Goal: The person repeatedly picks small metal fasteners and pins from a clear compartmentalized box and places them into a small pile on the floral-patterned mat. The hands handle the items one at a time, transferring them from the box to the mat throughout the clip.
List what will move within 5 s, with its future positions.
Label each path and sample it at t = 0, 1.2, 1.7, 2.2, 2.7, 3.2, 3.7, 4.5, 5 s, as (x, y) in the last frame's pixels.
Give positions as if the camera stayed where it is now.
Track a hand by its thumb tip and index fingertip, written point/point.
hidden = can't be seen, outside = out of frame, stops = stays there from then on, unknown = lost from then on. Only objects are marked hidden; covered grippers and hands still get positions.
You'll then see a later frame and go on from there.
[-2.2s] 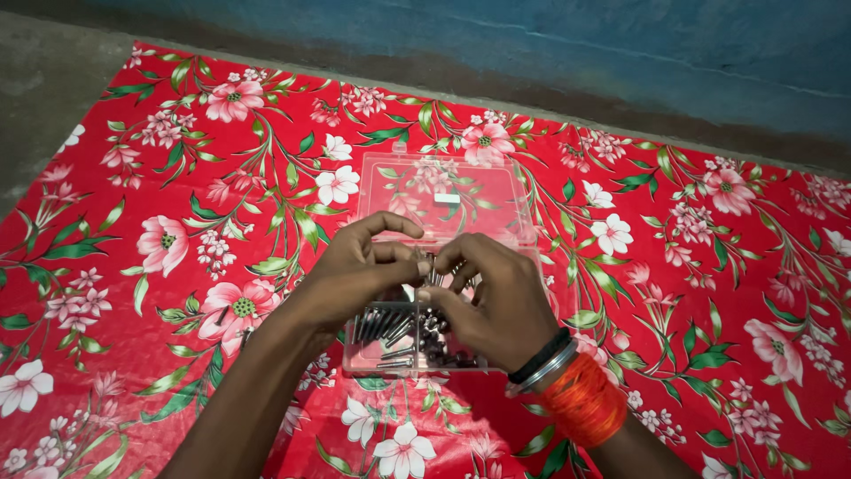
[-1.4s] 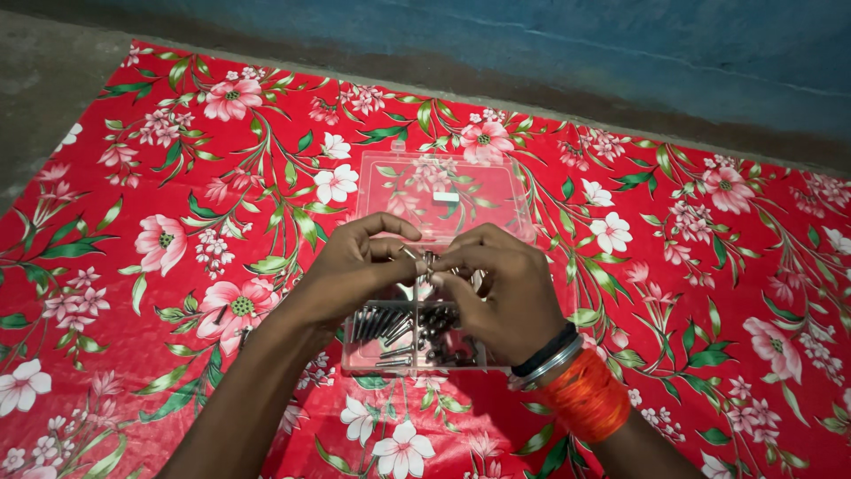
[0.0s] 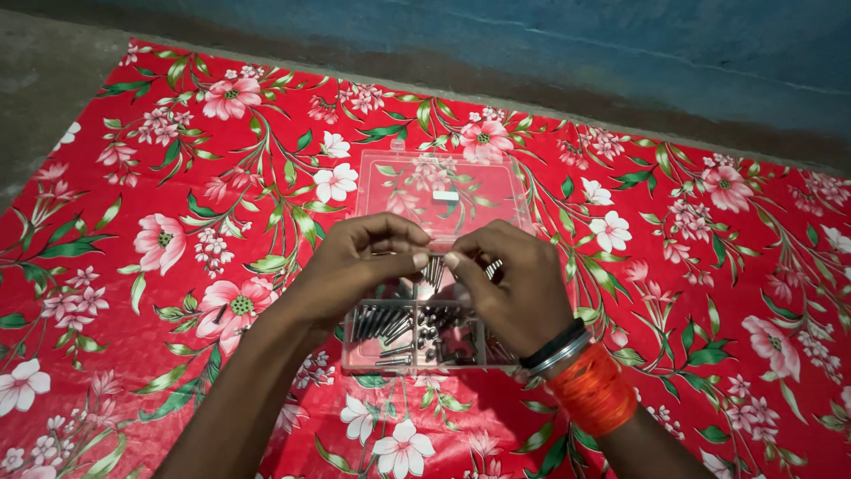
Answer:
left hand: (421, 261)/(423, 246) (427, 246)/(418, 263) (387, 213)/(383, 228) (310, 241)/(267, 249) (280, 296)/(258, 266) (311, 285)/(299, 271) (294, 278)/(291, 273) (390, 284)/(391, 285) (413, 297)/(417, 289)
right hand: (452, 256)/(456, 254) (433, 284)/(446, 279) (467, 281)/(479, 277) (483, 362)/(505, 351) (491, 381)/(507, 360) (491, 382)/(505, 362) (489, 384)/(505, 362) (480, 369)/(505, 356) (435, 301)/(426, 282)

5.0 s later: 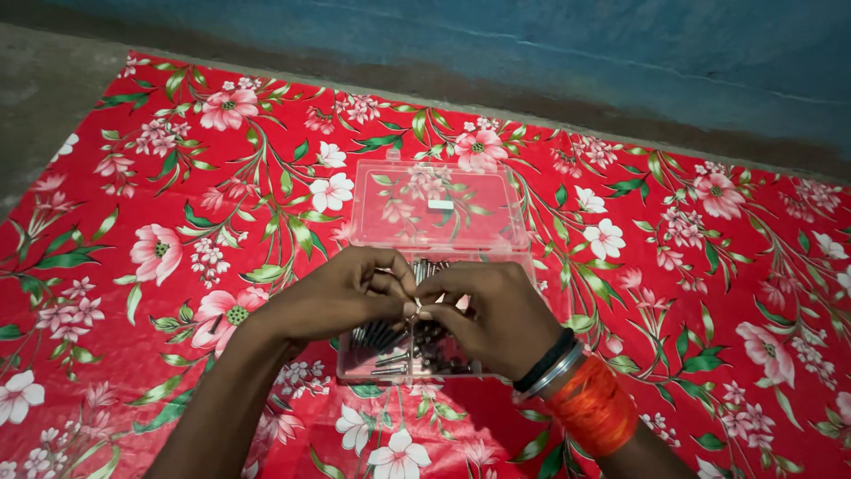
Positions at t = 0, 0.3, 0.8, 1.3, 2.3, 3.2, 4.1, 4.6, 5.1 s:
small metal bolt: (416, 305) (428, 295) (427, 275) (428, 271) (429, 276) (432, 271) (428, 268) (432, 269) hidden
left hand: (407, 308)/(411, 300) (411, 305)/(425, 282) (413, 280)/(422, 285) (417, 272)/(420, 279) (423, 277)/(421, 281) (426, 271)/(426, 282) (423, 259)/(413, 291) (422, 258)/(432, 284) (440, 278)/(442, 275)
right hand: (429, 312)/(421, 293) (440, 296)/(434, 283) (437, 281)/(440, 274) (436, 281)/(439, 273) (433, 282)/(439, 273) (437, 281)/(437, 268) (438, 275)/(434, 260) (437, 275)/(445, 264) (443, 268)/(449, 273)

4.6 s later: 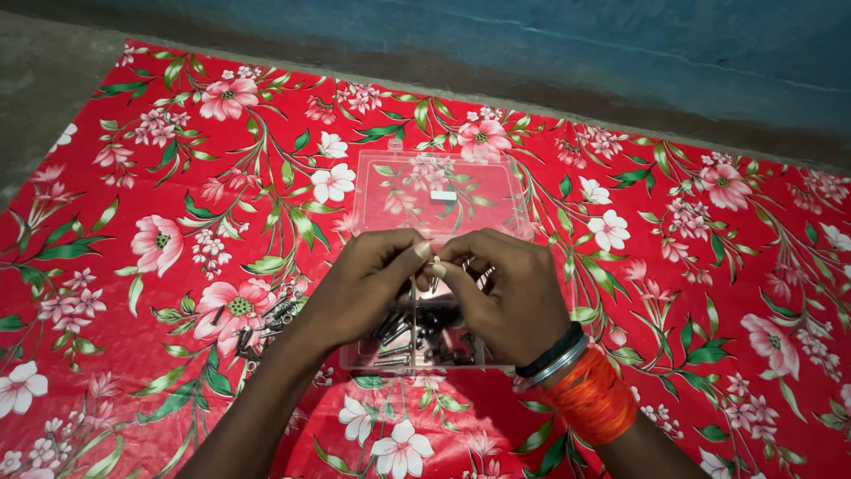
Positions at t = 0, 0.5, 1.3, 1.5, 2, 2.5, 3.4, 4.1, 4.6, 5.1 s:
left hand: (424, 248)/(434, 275) (443, 269)/(445, 265) (430, 263)/(438, 272) (428, 257)/(433, 279) (376, 212)/(384, 227) (365, 215)/(360, 235) (308, 306)/(300, 290) (342, 245)/(341, 248) (424, 274)/(422, 273) (419, 267)/(422, 260)
right hand: (439, 265)/(448, 255) (446, 258)/(452, 264) (445, 262)/(444, 252) (438, 273)/(440, 252) (434, 320)/(434, 306) (451, 277)/(446, 256) (443, 372)/(454, 348) (427, 333)/(447, 320) (430, 288)/(430, 261) (444, 274)/(435, 261)

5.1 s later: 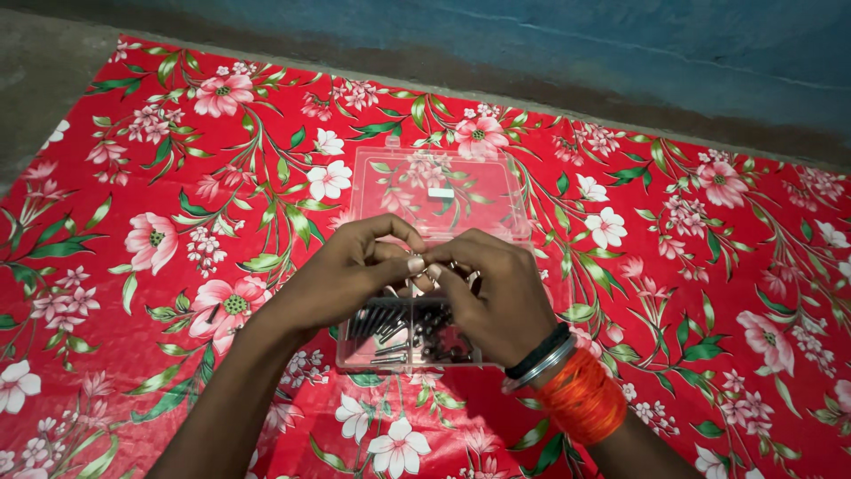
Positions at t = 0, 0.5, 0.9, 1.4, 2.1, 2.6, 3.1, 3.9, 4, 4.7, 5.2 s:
small metal bolt: (416, 254) (428, 256) (432, 259) (430, 258) (433, 255) (438, 258) (427, 250) (430, 258) (431, 261) hidden hidden
left hand: (416, 262)/(419, 256) (419, 268)/(421, 263) (423, 262)/(425, 270) (426, 266)/(430, 275) (431, 264)/(430, 250) (433, 268)/(437, 251) (419, 243)/(419, 251) (435, 270)/(433, 257) (431, 275)/(434, 261) (396, 256)/(395, 252) (379, 259)/(380, 254)
right hand: (441, 270)/(433, 257) (441, 262)/(445, 261) (439, 261)/(446, 258) (437, 264)/(440, 260) (448, 253)/(442, 270) (453, 246)/(449, 279) (435, 257)/(437, 253) (443, 261)/(445, 257) (445, 259)/(449, 264) (417, 313)/(452, 335) (416, 377)/(456, 362)

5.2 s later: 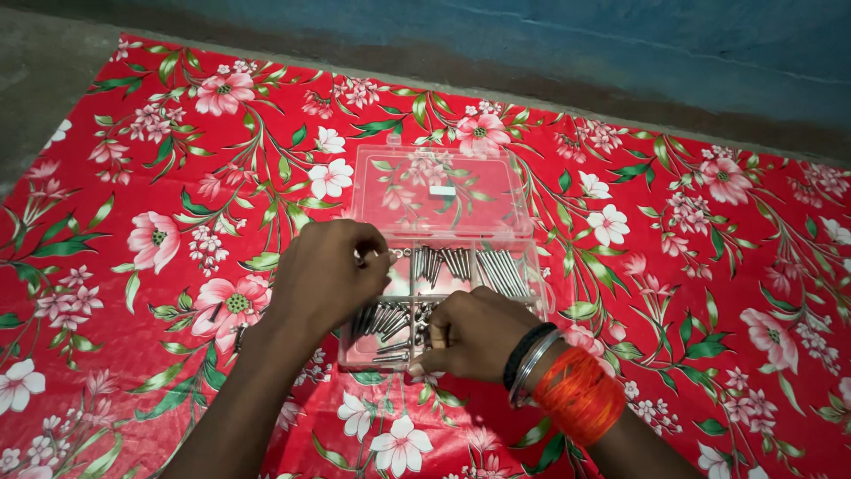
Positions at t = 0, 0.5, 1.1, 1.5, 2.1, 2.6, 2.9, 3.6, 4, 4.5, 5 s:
left hand: (379, 258)/(381, 253) (369, 233)/(359, 235) (292, 299)/(266, 274) (276, 294)/(276, 273) (290, 268)/(279, 264) (294, 280)/(282, 267) (291, 278)/(281, 268) (373, 249)/(385, 251) (404, 269)/(410, 262) (422, 267)/(419, 278) (417, 261)/(422, 265)
right hand: (417, 376)/(456, 361) (415, 378)/(458, 360) (419, 381)/(463, 365) (419, 379)/(463, 361) (418, 380)/(462, 366) (419, 381)/(460, 365) (420, 380)/(463, 366) (420, 376)/(455, 360) (424, 282)/(440, 275) (430, 275)/(422, 253) (432, 264)/(431, 251)

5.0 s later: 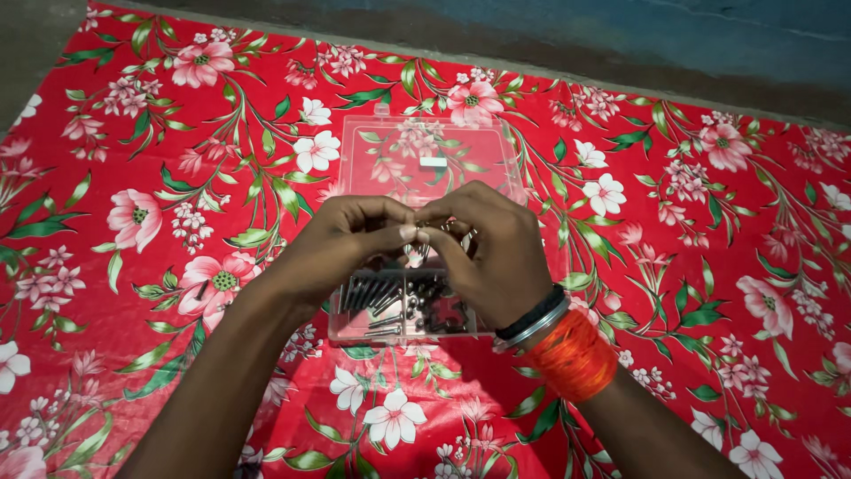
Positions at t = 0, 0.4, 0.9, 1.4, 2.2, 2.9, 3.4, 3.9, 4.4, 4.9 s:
left hand: (410, 230)/(415, 235) (410, 227)/(418, 231) (408, 231)/(410, 234) (389, 224)/(387, 222) (338, 217)/(344, 203) (354, 260)/(375, 242) (363, 266)/(390, 241) (299, 213)/(296, 212) (290, 269)/(260, 246) (271, 267)/(259, 245)
right hand: (425, 231)/(424, 218) (429, 236)/(429, 225) (422, 240)/(423, 218) (420, 257)/(419, 233) (404, 349)/(421, 336) (403, 342)/(419, 332) (402, 341)/(416, 335) (406, 353)/(413, 337) (406, 358)/(419, 346) (407, 354)/(422, 341)

